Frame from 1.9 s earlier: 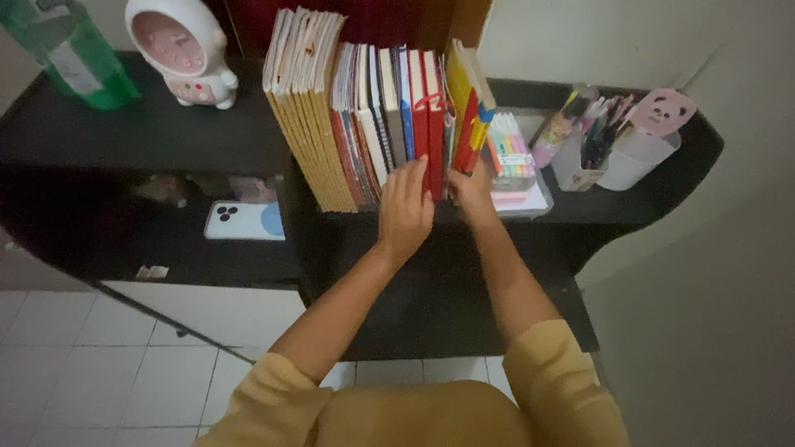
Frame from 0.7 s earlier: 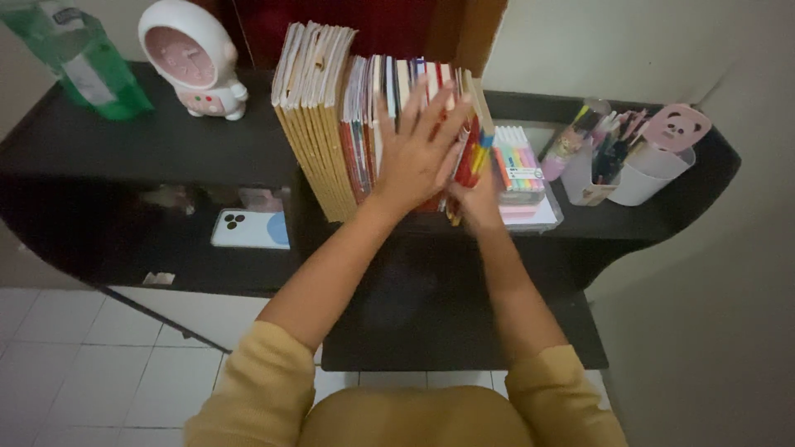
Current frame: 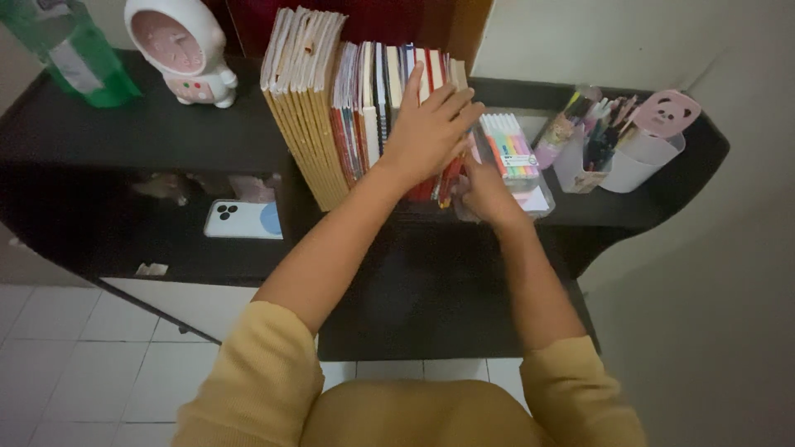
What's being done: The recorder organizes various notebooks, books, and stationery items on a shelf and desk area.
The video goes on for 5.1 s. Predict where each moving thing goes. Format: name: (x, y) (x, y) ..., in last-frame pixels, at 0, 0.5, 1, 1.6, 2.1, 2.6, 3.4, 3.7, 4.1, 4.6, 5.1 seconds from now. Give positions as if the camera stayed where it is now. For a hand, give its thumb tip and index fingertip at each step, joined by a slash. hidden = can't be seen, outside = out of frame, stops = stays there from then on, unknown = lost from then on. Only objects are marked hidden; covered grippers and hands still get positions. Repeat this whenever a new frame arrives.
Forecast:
bunch of thin books with red, yellow and blue spines: (461, 149) (459, 147) (460, 143) (463, 135) (455, 121) (456, 125) (468, 121) (462, 119) (459, 122) (456, 122) (451, 128)
left hand: (465, 141)/(478, 107) (456, 141)/(482, 92) (459, 146)/(479, 97) (458, 150)/(474, 92) (433, 141)/(439, 94) (429, 145)/(442, 96) (365, 143)/(364, 102) (371, 202)/(372, 179) (369, 201)/(377, 191) (358, 198)/(363, 193) (336, 199)/(333, 188)
right hand: (456, 190)/(454, 151) (443, 199)/(453, 162) (447, 189)/(456, 164) (436, 171)/(465, 122) (441, 136)/(461, 78) (439, 128)/(448, 66) (441, 130)/(465, 68) (443, 155)/(465, 112) (438, 168)/(451, 138) (431, 179)/(454, 129) (442, 156)/(487, 111)

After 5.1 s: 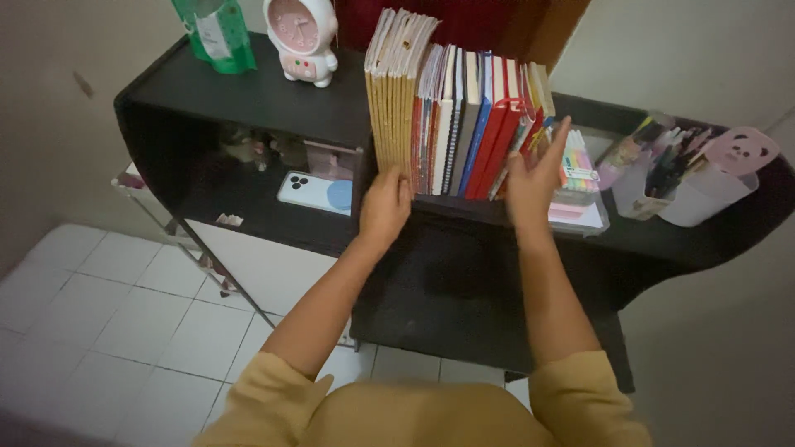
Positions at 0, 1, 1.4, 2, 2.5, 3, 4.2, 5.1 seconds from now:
bunch of thin books with red, yellow and blue spines: (537, 127) (533, 124) (541, 128) (531, 132) (547, 120) (544, 113) (545, 121) (553, 129)
left hand: (405, 181)/(403, 171) (407, 115)/(405, 58) (445, 159)/(475, 126) (454, 172)/(469, 130) (451, 139)/(454, 92) (457, 145)/(461, 96) (511, 144)/(527, 92) (544, 138)/(567, 96)
right hand: (514, 155)/(570, 116) (416, 212)/(417, 191) (501, 180)/(540, 146) (492, 183)/(533, 146) (500, 150)/(573, 115) (491, 143)/(566, 95) (523, 143)/(570, 81) (508, 179)/(546, 132)

